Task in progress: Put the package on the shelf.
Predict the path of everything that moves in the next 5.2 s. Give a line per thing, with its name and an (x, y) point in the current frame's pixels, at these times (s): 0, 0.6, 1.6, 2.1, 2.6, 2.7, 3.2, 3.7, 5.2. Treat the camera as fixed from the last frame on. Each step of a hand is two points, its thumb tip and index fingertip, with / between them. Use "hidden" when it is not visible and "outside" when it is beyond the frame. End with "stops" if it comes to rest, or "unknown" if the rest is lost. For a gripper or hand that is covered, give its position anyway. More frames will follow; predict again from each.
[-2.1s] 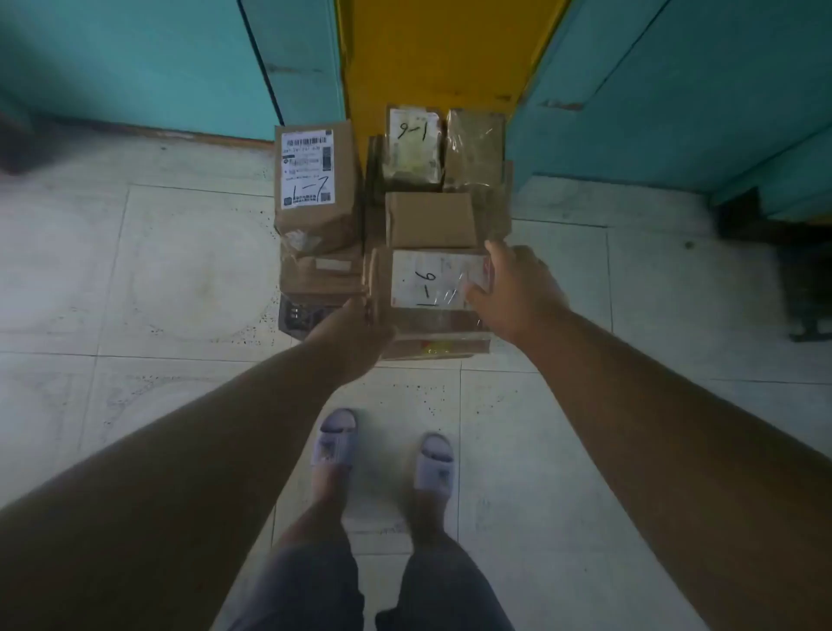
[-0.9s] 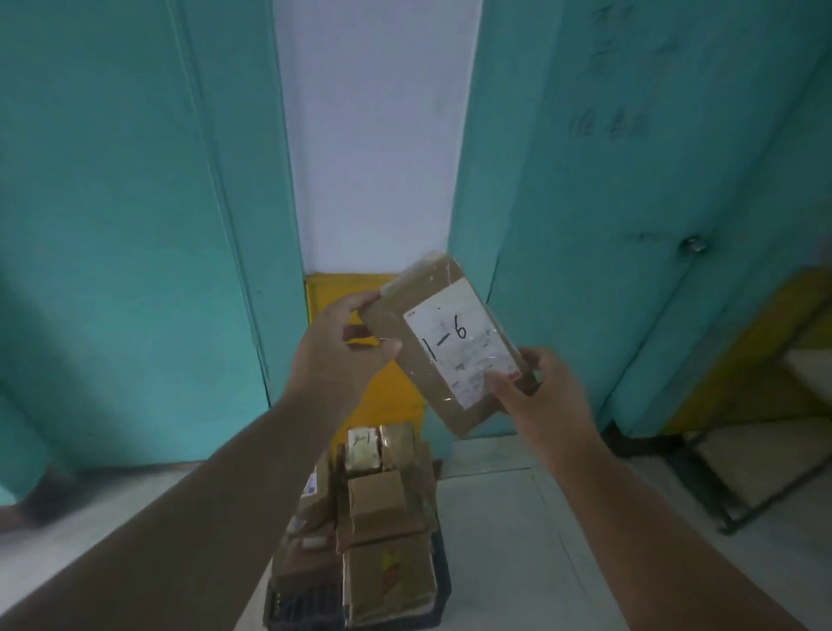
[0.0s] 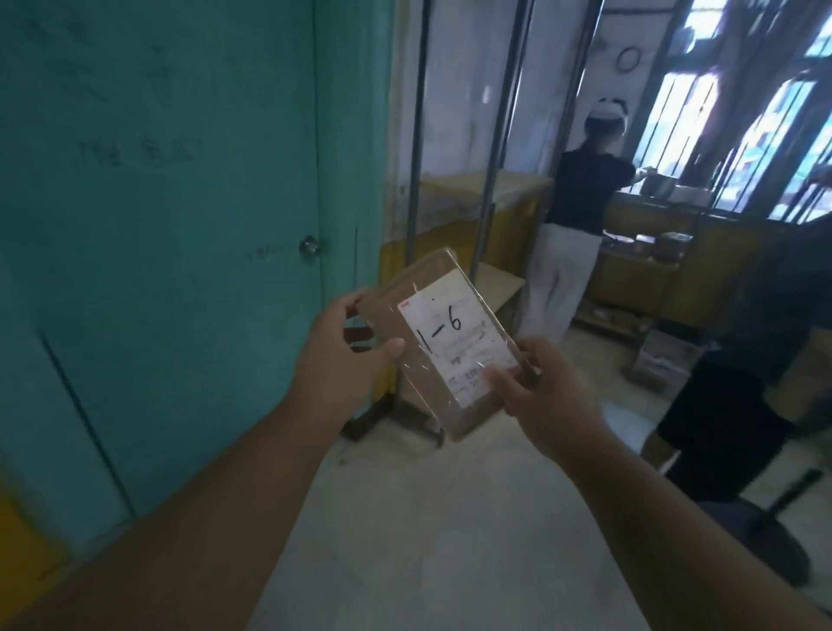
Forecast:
large taped cardboard box with white 1-6 label: (446, 343) (554, 278) (560, 153) (521, 134) (499, 156) (495, 157) (491, 170) (522, 166) hidden
left hand: (401, 342)/(370, 292) (533, 259)/(520, 230) (553, 146)/(544, 122) (519, 130)/(508, 101) (497, 142)/(486, 129) (494, 151)/(485, 143) (489, 152)/(477, 149) (521, 162)/(513, 152) (229, 575)/(170, 596)
right hand: (488, 366)/(500, 352) (576, 286)/(583, 282) (574, 163)/(578, 160) (531, 146)/(530, 146) (510, 155)/(508, 163) (505, 156)/(504, 164) (499, 151)/(495, 153) (525, 143)/(517, 134) (233, 408)/(171, 390)

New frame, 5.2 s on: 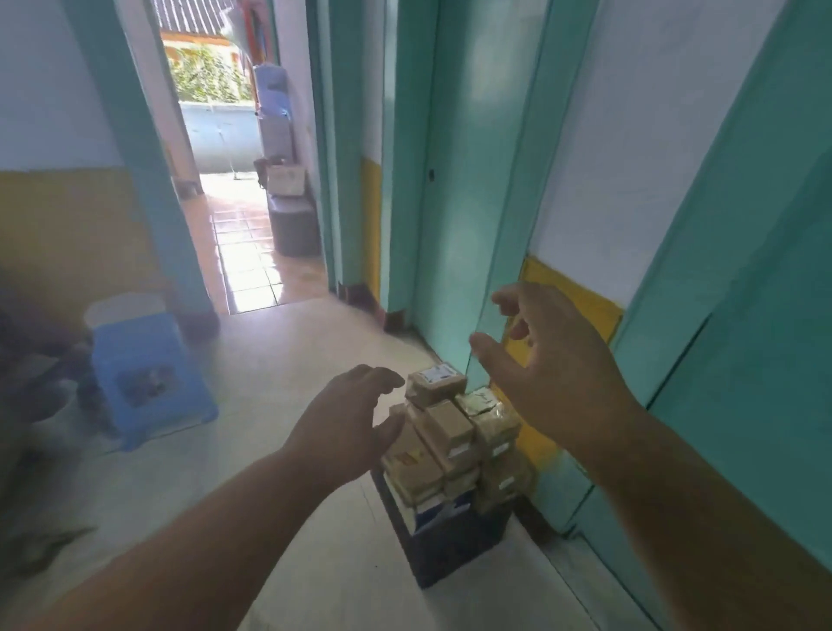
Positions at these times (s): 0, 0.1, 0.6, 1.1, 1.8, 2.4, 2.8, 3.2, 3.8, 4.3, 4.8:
small cardboard box with 1-6 barcode label: (449, 425) (449, 425) (449, 425) (449, 425) (450, 421) (447, 336) (447, 329) (468, 306) (454, 355) (451, 393) (435, 387)
left hand: (406, 411)/(404, 379) (419, 393)/(423, 368) (442, 352)/(451, 339) (441, 381)/(452, 372) (436, 415)/(445, 404) (432, 329)/(431, 338) (426, 327)/(436, 328) (439, 305)/(444, 319) (447, 351)/(452, 341) (446, 390)/(452, 382) (431, 385)/(436, 374)
right hand: (473, 333)/(487, 292) (478, 314)/(492, 283) (488, 294)/(501, 282) (474, 334)/(488, 333) (459, 423)/(468, 421) (458, 315)/(466, 316) (460, 313)/(470, 322) (471, 305)/(485, 302) (481, 373)/(492, 380) (487, 411)/(507, 402) (472, 402)/(497, 387)

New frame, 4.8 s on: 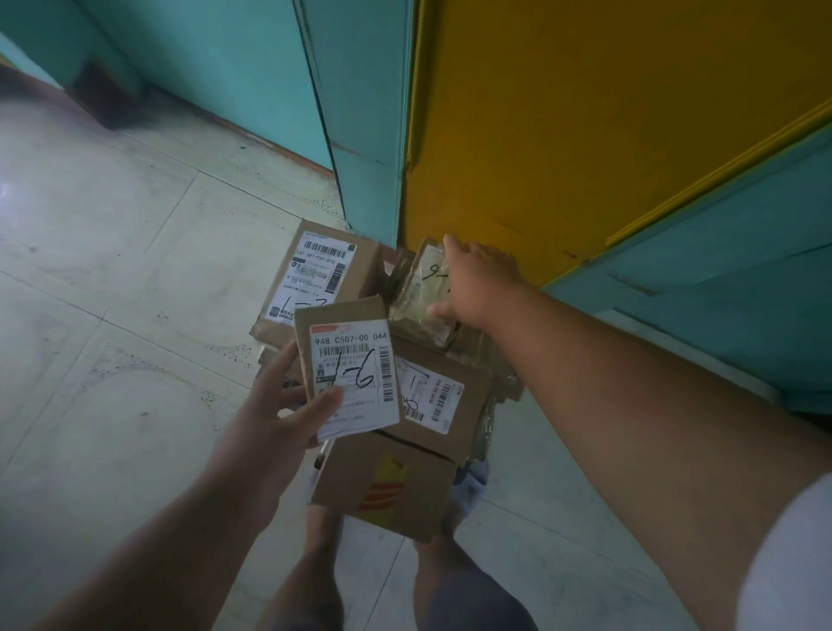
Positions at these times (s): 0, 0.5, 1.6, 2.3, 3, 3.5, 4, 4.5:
small cardboard box with 1-6 barcode label: (347, 368) (324, 372) hidden hidden hidden hidden hidden hidden
small taped parcel with yellowish 1-6 label: (426, 294) (412, 313) hidden hidden hidden hidden hidden hidden
left hand: (341, 392)/(326, 341) (317, 399)/(298, 359) unknown
right hand: (428, 308)/(452, 230) (414, 316)/(419, 247) unknown

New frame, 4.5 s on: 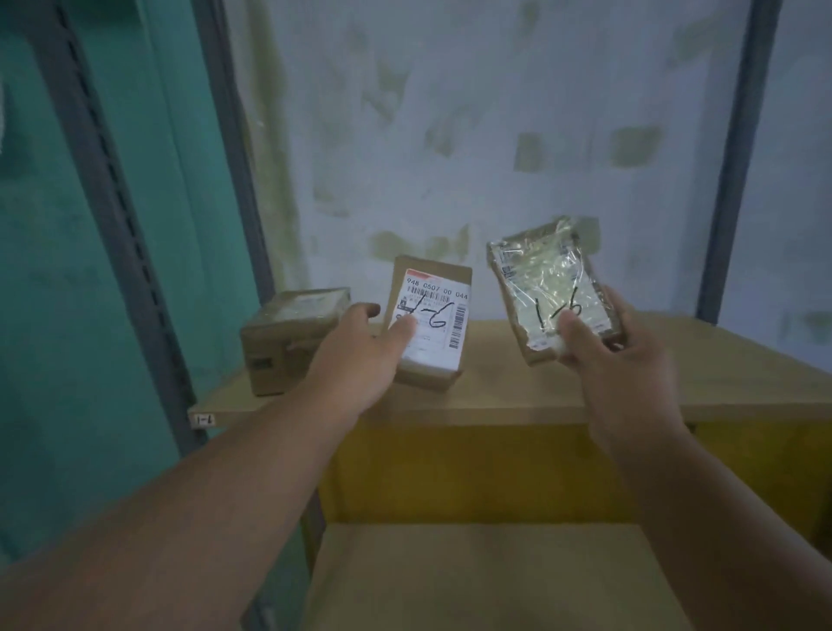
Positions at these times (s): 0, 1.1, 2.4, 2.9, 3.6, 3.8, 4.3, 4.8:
small cardboard box with 1-6 barcode label: (428, 321) (422, 340) hidden hidden hidden hidden hidden hidden
small taped parcel with yellowish 1-6 label: (551, 289) (485, 345) hidden hidden hidden hidden hidden hidden
left hand: (415, 310)/(389, 308) (406, 342)/(405, 324) outside outside outside outside outside outside
right hand: (563, 317)/(589, 287) (487, 329)/(516, 345) outside outside outside outside outside outside

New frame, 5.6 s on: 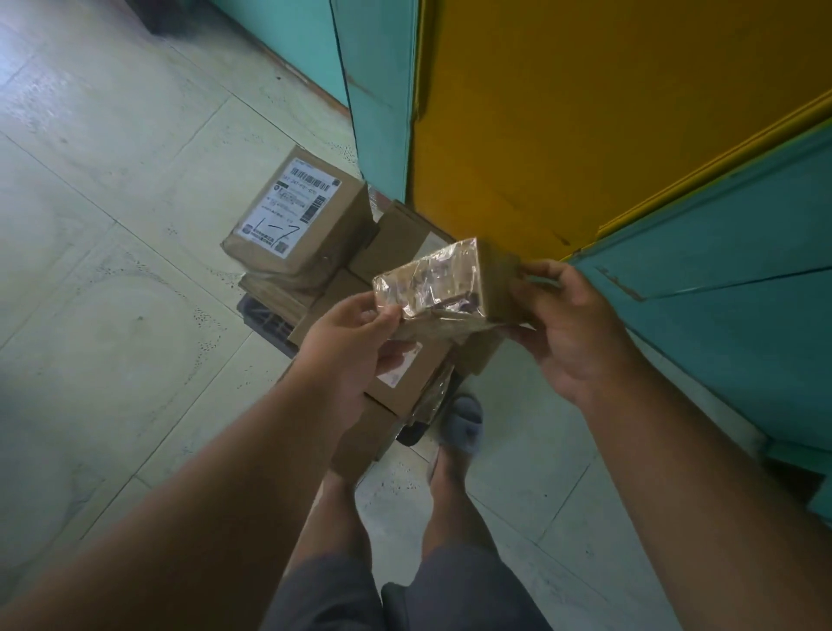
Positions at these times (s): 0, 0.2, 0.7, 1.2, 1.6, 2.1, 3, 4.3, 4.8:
taped 1-7 box with red and blue sticker: (442, 289) (435, 292) (412, 274) (363, 250) (358, 280) (373, 315) (341, 325) outside hidden
flat cardboard box with white barcode sticker: (410, 242) (410, 242) (410, 242) (410, 242) (434, 269) (435, 279) (533, 282) hidden hidden
left hand: (398, 314)/(396, 300) (382, 311)/(376, 285) (347, 282)/(354, 263) (355, 297)/(333, 265) (350, 326)/(319, 285) (363, 357)/(335, 313) (285, 436)/(279, 342) unknown
right hand: (506, 286)/(515, 272) (505, 245)/(496, 260) (447, 274)/(447, 251) (437, 243)/(432, 256) (467, 289)/(475, 244) (459, 289)/(493, 265) (601, 375)/(608, 372) unknown

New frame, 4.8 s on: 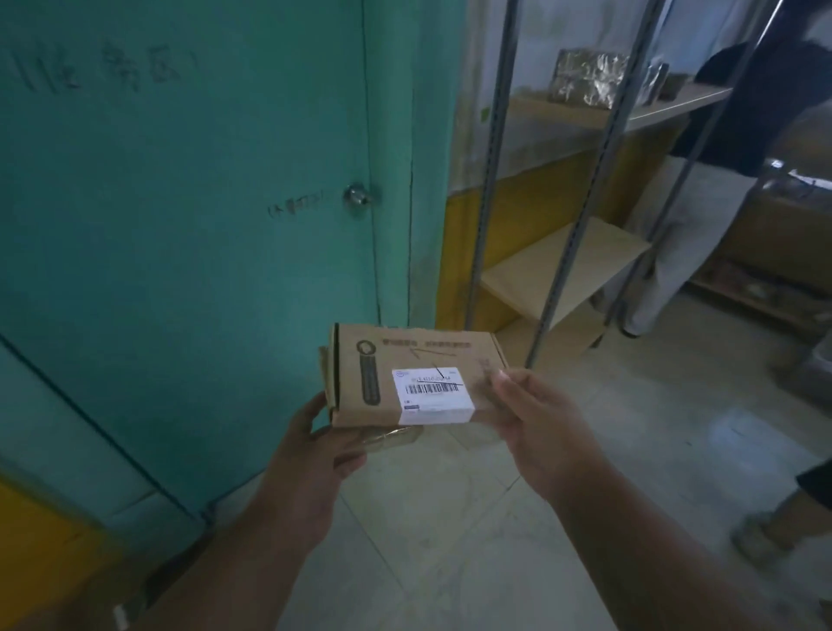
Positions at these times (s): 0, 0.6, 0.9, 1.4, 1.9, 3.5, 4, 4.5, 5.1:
taped 1-7 box with red and blue sticker: (377, 435) (538, 312) (638, 308) (656, 269) (663, 249) hidden (545, 289) stops
flat cardboard box with white barcode sticker: (416, 376) (639, 288) (751, 287) (736, 255) (740, 219) (563, 264) (549, 277) stops
left hand: (370, 425)/(343, 389) (533, 319)/(531, 296) (636, 310)/(630, 291) (661, 267)/(652, 251) (670, 246)/(661, 236) unknown
right hand: (493, 378)/(484, 382) (668, 322)/(675, 317) (777, 314)/(807, 304) (768, 268)/(759, 269) (768, 229)/(766, 220) (589, 258)/(580, 252) (578, 272)/(569, 266) (610, 266)/(592, 261) (661, 333)/(633, 327)

